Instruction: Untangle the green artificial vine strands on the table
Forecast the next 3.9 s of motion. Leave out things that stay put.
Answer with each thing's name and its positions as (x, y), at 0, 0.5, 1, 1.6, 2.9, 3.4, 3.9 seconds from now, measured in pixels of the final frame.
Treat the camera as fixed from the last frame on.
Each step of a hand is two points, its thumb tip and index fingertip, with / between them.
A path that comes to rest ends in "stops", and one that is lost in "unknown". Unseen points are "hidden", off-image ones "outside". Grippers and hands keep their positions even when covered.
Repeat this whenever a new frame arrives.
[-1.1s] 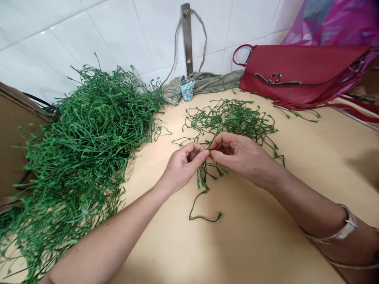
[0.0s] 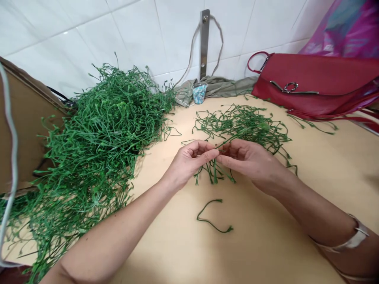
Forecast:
green artificial vine sprig: (221, 144) (229, 144) (233, 143) (236, 130) (263, 137) (276, 135) (216, 149)
left hand: (221, 152)/(212, 151) (225, 154)/(214, 152) (225, 156)/(214, 155) (208, 142)/(200, 144) (222, 155)/(214, 155) (228, 155)/(219, 157) (214, 148)/(210, 147)
right hand: (210, 159)/(217, 157) (215, 160)/(220, 160) (218, 156)/(218, 160) (228, 141)/(222, 142) (224, 149)/(221, 150) (246, 132)/(243, 134) (210, 159)/(210, 158)

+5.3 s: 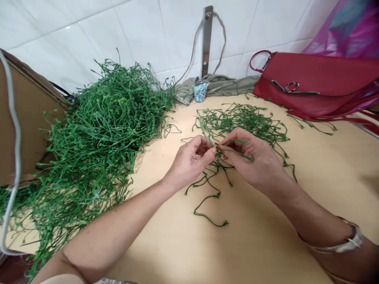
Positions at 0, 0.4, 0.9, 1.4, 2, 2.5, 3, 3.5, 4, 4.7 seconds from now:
green artificial vine sprig: (213, 145) (203, 139) (176, 149) (187, 124) (182, 114) hidden hidden hidden hidden hidden
bunch of green artificial vine strands: (205, 181) (205, 181) (205, 181) (205, 181) (205, 181) (205, 181) (205, 181) (205, 181) (240, 184) (215, 178)
left hand: (218, 150)/(212, 152) (222, 150)/(218, 149) (221, 148)/(213, 147) (194, 129)/(200, 140) (188, 119)/(195, 135) unknown
right hand: (218, 149)/(222, 149) (232, 138)/(242, 140) (227, 135)/(220, 139) (206, 175)/(214, 186) (232, 140)/(230, 125) (229, 143)/(221, 135) (225, 146)/(215, 143) (226, 142)/(217, 137) (223, 151)/(207, 147) (231, 172)/(222, 172)

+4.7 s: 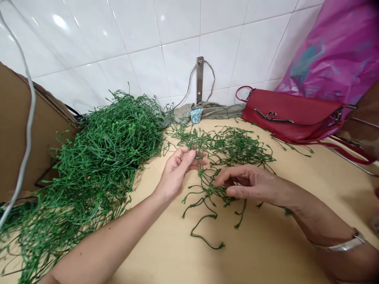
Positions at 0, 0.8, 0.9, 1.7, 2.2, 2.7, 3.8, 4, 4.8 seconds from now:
bunch of green artificial vine strands: (210, 197) (193, 219) (190, 215) (190, 216) (192, 217) (190, 222) (192, 222) (192, 223) (198, 221)
left hand: (198, 151)/(195, 155) (212, 171)/(211, 168) (208, 165)/(209, 166) (205, 165)/(205, 167) (208, 164)/(206, 167) (204, 165)/(203, 172) (202, 160)/(203, 166) (203, 161)/(202, 167) (208, 160)/(201, 168)
right hand: (223, 191)/(216, 191) (233, 151)/(235, 152) (232, 152)/(234, 152) (224, 157)/(223, 157) (219, 162)/(217, 166) (244, 144)/(246, 146) (229, 145)/(223, 142) (212, 155)/(207, 159) (228, 145)/(226, 150)

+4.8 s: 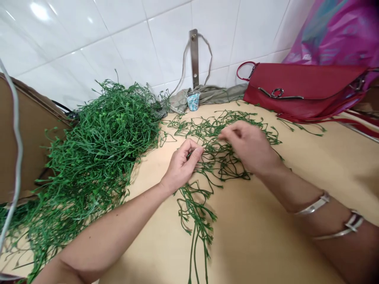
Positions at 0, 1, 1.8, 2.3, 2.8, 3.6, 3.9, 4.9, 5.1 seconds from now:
bunch of green artificial vine strands: (197, 211) (196, 209) (195, 206) (196, 207) (196, 209) (194, 211) (195, 207) (193, 205) (193, 201)
left hand: (205, 148)/(199, 157) (208, 150)/(203, 159) (204, 146)/(200, 156) (204, 148)/(200, 157) (204, 148)/(200, 157) (200, 149)/(195, 158) (201, 145)/(198, 154) (206, 146)/(205, 145) (212, 155)/(205, 141)
right hand: (228, 130)/(226, 136) (216, 146)/(215, 149) (206, 147)/(207, 151) (215, 140)/(215, 146) (212, 140)/(216, 149) (259, 118)/(254, 121) (213, 140)/(211, 143) (217, 136)/(213, 133) (212, 141)/(211, 142)

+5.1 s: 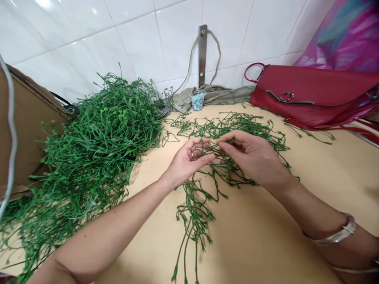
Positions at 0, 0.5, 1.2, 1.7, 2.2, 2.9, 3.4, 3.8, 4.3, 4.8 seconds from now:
bunch of green artificial vine strands: (195, 205) (197, 196) (208, 192) (220, 186) (219, 177) (212, 176) (208, 188) (210, 190) (200, 206) (204, 199)
left hand: (217, 158)/(210, 143) (216, 155)/(209, 151) (215, 155)/(211, 153) (213, 151)/(216, 150) (201, 145)/(203, 135) (208, 141)/(202, 149) (216, 147)/(200, 162) (210, 161)/(200, 168) (220, 166)/(200, 175) (216, 155)/(208, 169)
right hand: (219, 143)/(217, 145) (223, 143)/(224, 150) (231, 145)/(233, 149) (237, 137)/(237, 139) unknown

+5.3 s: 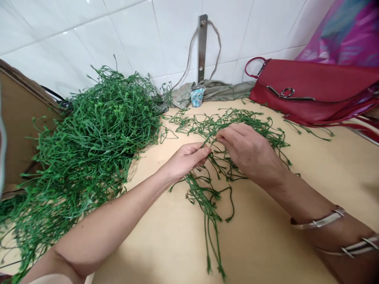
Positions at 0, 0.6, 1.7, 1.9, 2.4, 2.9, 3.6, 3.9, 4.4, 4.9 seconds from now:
bunch of green artificial vine strands: (204, 196) (202, 197) (203, 196) (204, 198) (210, 197) (212, 195) (210, 194) (210, 191) (205, 194) (211, 192)
left hand: (219, 148)/(201, 159) (217, 148)/(206, 158) (212, 152)/(204, 164) (213, 155)/(202, 166) (214, 151)/(203, 162) (211, 146)/(198, 157) (208, 146)/(202, 159) (210, 150)/(200, 160) (212, 143)/(204, 156) (215, 142)/(210, 151)
right hand: (222, 140)/(219, 149) (222, 134)/(213, 143) (216, 152)/(214, 156) (215, 151)/(213, 155) (217, 146)/(211, 147) (215, 143)/(211, 144) (216, 145)/(209, 147) (219, 146)/(215, 151) (240, 127)/(241, 126) (220, 139)/(216, 143)

